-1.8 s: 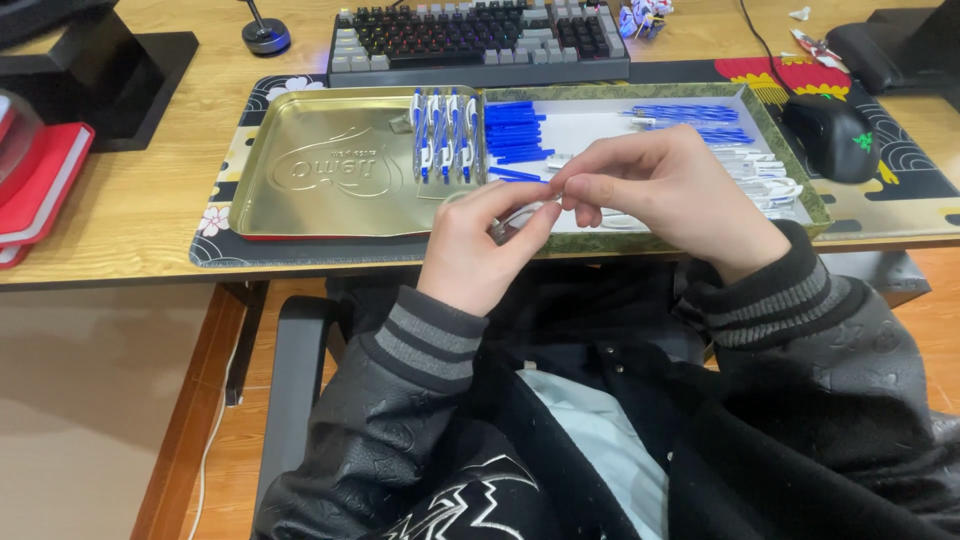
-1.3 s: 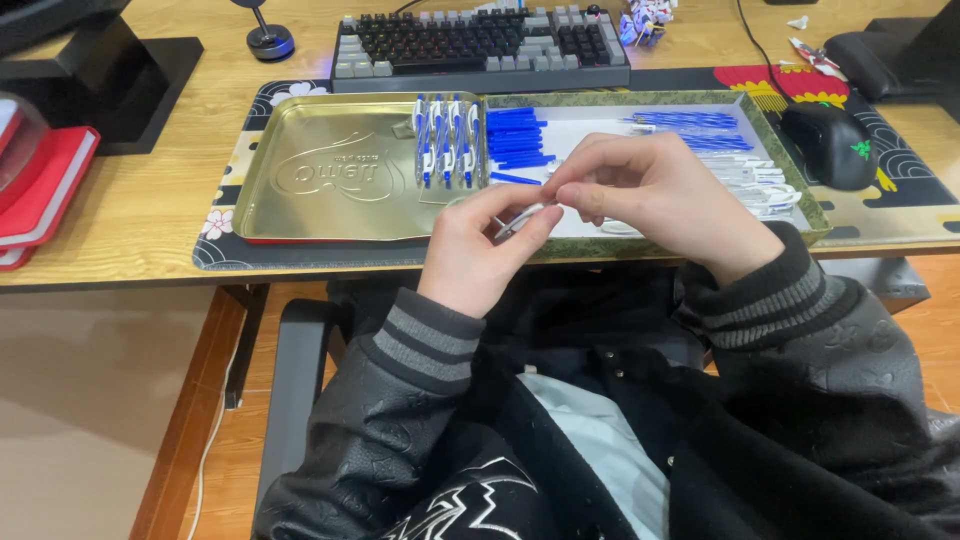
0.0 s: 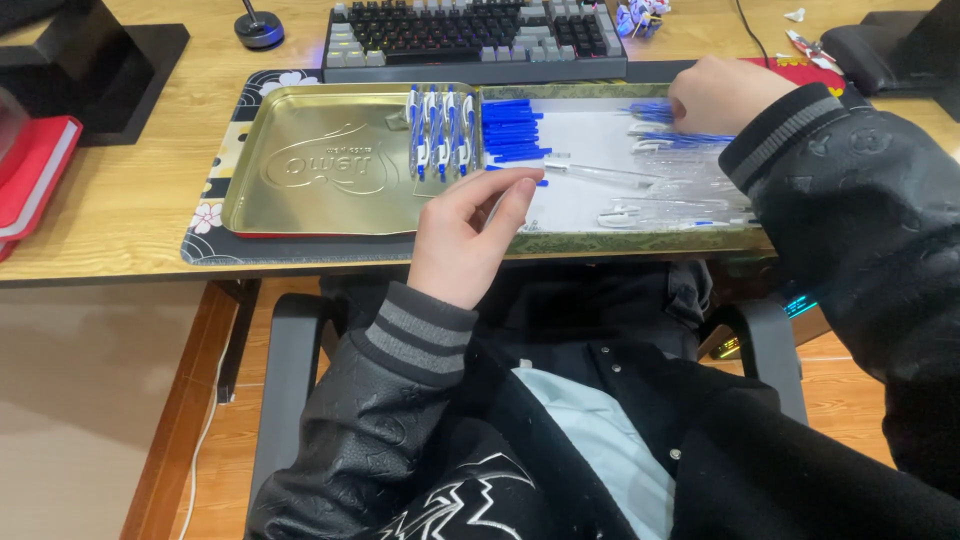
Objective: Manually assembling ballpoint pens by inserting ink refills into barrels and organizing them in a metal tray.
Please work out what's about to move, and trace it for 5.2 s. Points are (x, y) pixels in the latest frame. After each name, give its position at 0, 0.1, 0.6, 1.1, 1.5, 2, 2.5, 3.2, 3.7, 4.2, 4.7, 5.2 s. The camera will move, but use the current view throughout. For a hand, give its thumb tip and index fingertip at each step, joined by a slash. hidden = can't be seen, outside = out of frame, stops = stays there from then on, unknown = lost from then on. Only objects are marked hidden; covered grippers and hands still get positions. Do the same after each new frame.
clear pen barrel with white clip: hidden hidden (484, 209) (509, 222) (507, 217) (505, 212) (490, 207) (492, 210) (462, 203) (511, 213) (528, 229) (532, 234)
thin blue ink refill: hidden hidden (587, 156) (582, 180) (578, 189) (555, 177) hidden hidden hidden hidden hidden hidden
blue pen plunger tube: hidden hidden hidden hidden hidden hidden hidden hidden (547, 157) (571, 195) (583, 199) (580, 209)
left hand: (527, 188)/(541, 177) (522, 186)/(537, 177) (518, 188)/(524, 189) (550, 206)/(548, 212) (541, 205)/(544, 201) (541, 199)/(538, 185) (520, 191)/(523, 187) (523, 195)/(525, 191) (497, 178)/(501, 159) (545, 199)/(553, 187) (568, 213)/(572, 206) (574, 221)/(578, 213)
right hand: (664, 126)/(679, 121) (669, 123)/(684, 119) (620, 152)/(610, 154) (618, 168)/(605, 176) (608, 167)/(600, 184) (533, 85)/(505, 133) (526, 118)/(519, 107) (532, 135)/(554, 148) (562, 174)/(558, 162) (585, 201)/(574, 197) (609, 192)/(594, 199) (596, 204)/(595, 226)

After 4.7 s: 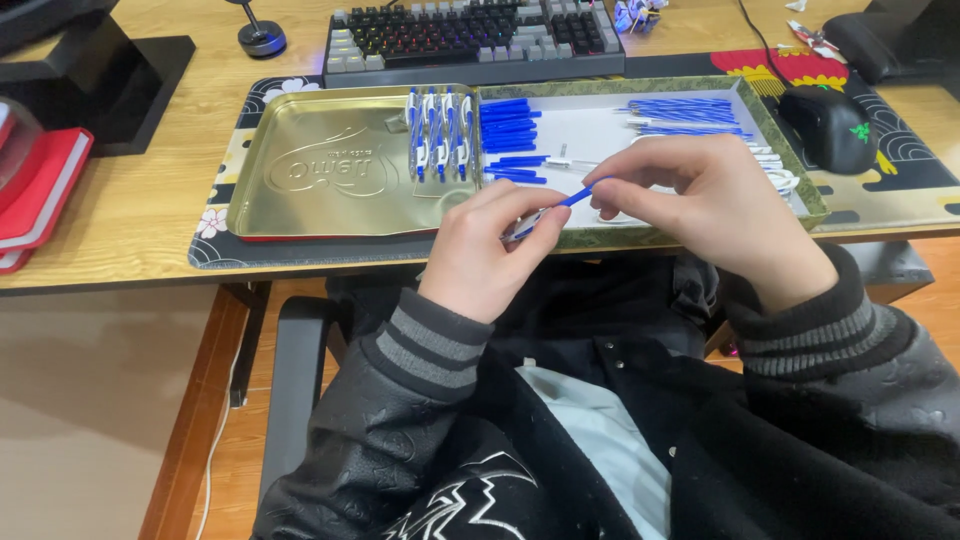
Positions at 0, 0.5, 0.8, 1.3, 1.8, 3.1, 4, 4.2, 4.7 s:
clear pen barrel with white clip: (522, 228) (526, 233) (546, 249) (577, 254) (500, 214) (369, 136) (352, 171) (370, 165) (404, 136)
blue pen plunger tube: (576, 197) (573, 207) (588, 232) (609, 238) hidden (385, 100) hidden hidden hidden
left hand: (561, 212)/(566, 204) (567, 219)/(571, 211) (587, 246)/(592, 233) (604, 264)/(617, 222) (534, 203)/(546, 192) (382, 130)/(374, 99) (344, 200)/(338, 195) (357, 196)/(352, 190) (409, 176)/(403, 174)
right hand: (601, 189)/(587, 196) (589, 201)/(588, 224) (594, 234)/(598, 253) (623, 225)/(619, 287) (627, 222)/(609, 278) (611, 240)/(594, 285) (603, 253)/(586, 289) stops

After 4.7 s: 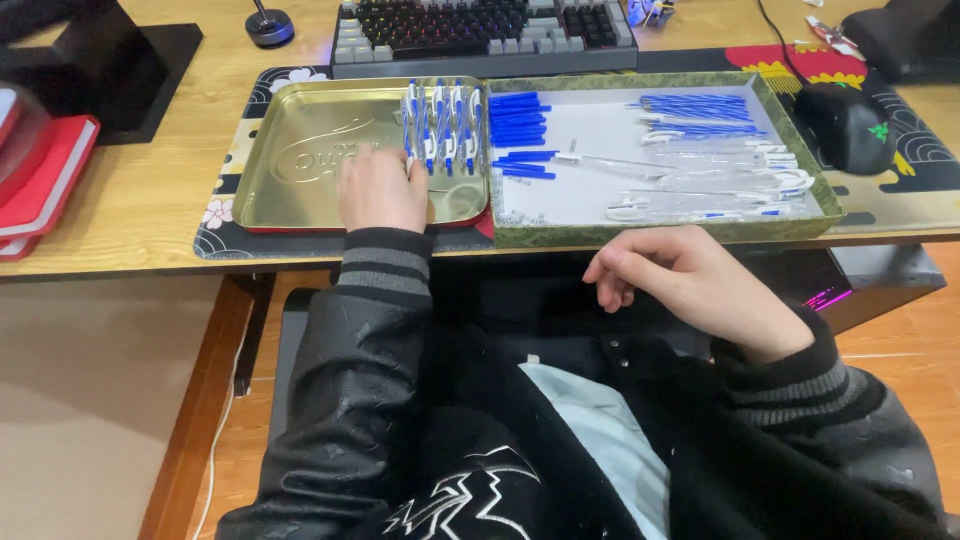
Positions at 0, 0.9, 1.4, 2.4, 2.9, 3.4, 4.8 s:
clear pen barrel with white clip: (410, 127) (410, 126) (389, 130) (409, 121) (405, 129) stops
clear pen barrel with white clip: hidden hidden hidden (672, 204) (662, 118) (405, 165) (460, 181)
left hand: (413, 169)/(407, 167) (412, 158)/(400, 160) (380, 164)/(372, 163) (412, 140)/(409, 146) (505, 168)/(506, 129) (402, 125)/(439, 105) (483, 163)/(509, 157)
right hand: (604, 252)/(589, 291) (726, 193)/(735, 183) (738, 194)/(743, 185) (740, 210)/(737, 196) (736, 131)/(726, 134) (491, 183)/(484, 203) (502, 199)/(503, 188)

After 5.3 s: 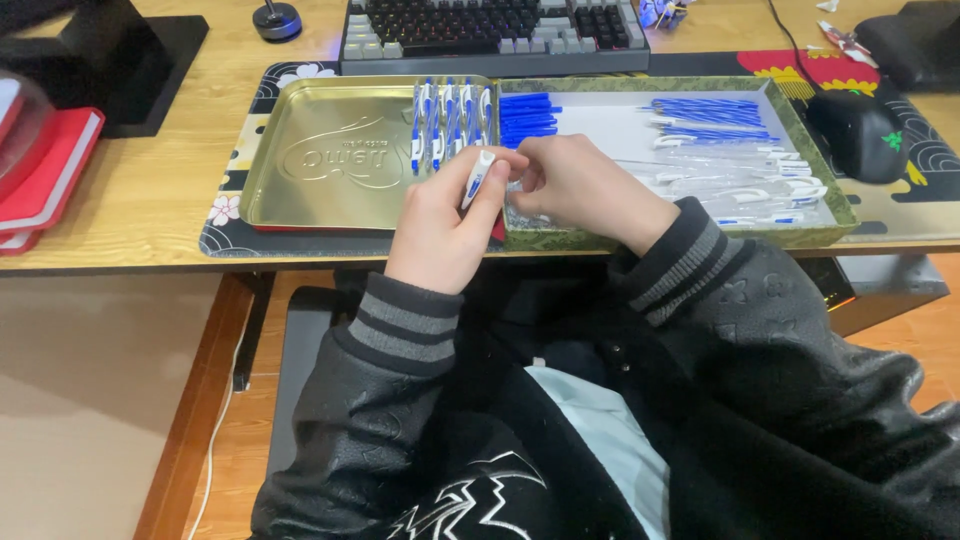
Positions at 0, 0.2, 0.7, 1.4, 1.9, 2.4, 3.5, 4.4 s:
clear pen barrel with white clip: (475, 181) (477, 184) (462, 162) (506, 190) stops
left hand: (498, 163)/(525, 158) (502, 166)/(524, 161) (482, 153)/(489, 131) (532, 176)/(546, 157) (533, 180)/(529, 172) (541, 186)/(539, 179) stops
right hand: (512, 202)/(521, 187) (511, 200)/(515, 183) (527, 151)/(526, 143) (558, 154)/(561, 157) (553, 161)/(554, 166) (712, 123)/(720, 122) (751, 171)/(743, 167) (706, 121)/(702, 113)

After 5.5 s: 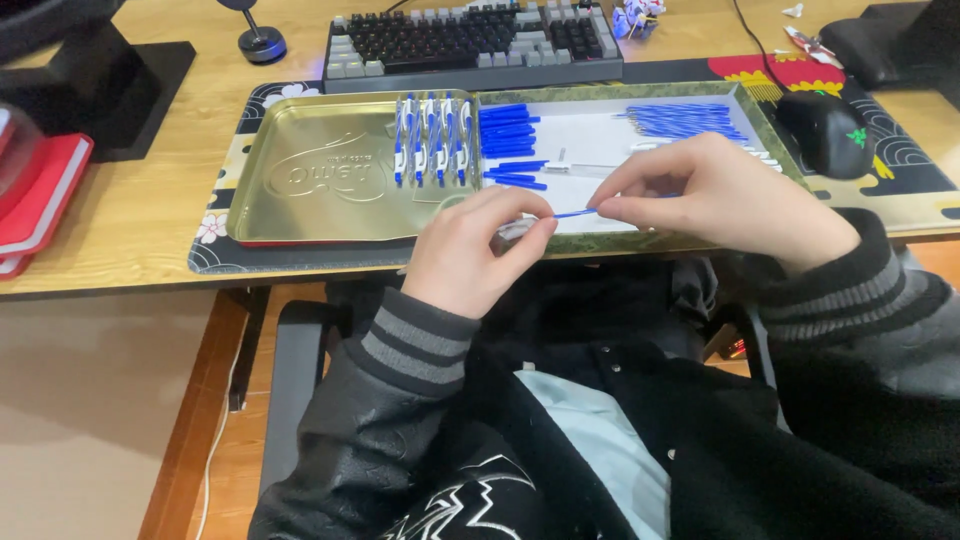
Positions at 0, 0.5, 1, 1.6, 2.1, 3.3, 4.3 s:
clear pen barrel with white clip: (513, 229) (516, 231) (483, 201) (476, 201) (471, 204) (530, 234) (533, 243)
blue pen plunger tube: hidden hidden hidden hidden hidden (626, 220) (606, 222)
left hand: (550, 226)/(548, 222) (550, 231)/(546, 226) (512, 194)/(517, 188) (506, 190)/(504, 187) (503, 194)/(501, 190) (572, 226)/(584, 219) (573, 237)/(583, 231)
right hand: (604, 212)/(595, 216) (574, 222)/(573, 219) (522, 162)/(514, 144) (519, 187)/(528, 179) (531, 173)/(538, 173) (596, 232)/(599, 224) (631, 221)/(635, 204)

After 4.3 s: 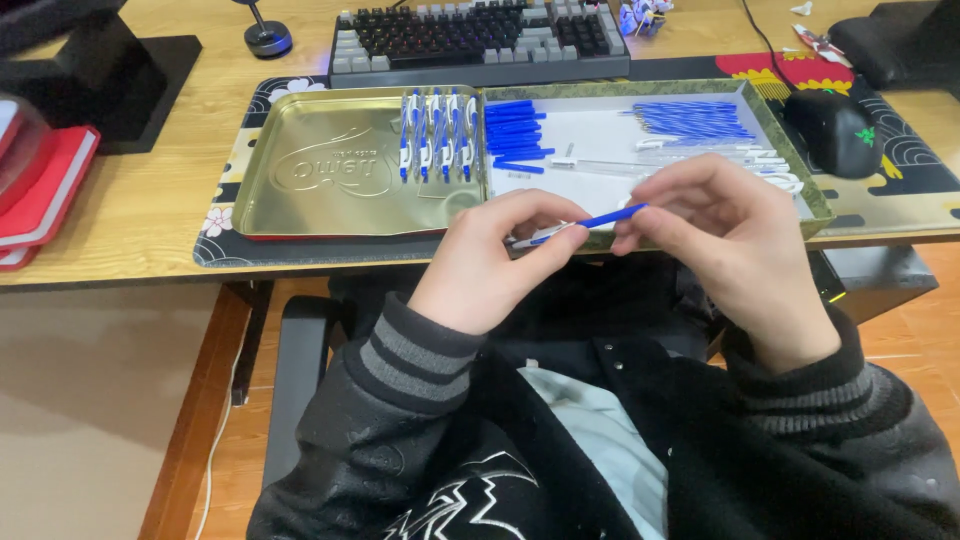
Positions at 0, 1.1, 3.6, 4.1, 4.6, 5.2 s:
clear pen barrel with white clip: (537, 239) (563, 233) (376, 153) (372, 136) (384, 130) (395, 123)
left hand: (578, 232)/(587, 226) (580, 243)/(577, 231) (365, 178)/(369, 162) (384, 163)/(376, 159) (405, 152)/(395, 154) (421, 149)/(407, 135)
right hand: (635, 217)/(640, 200) (627, 229)/(620, 220) unknown

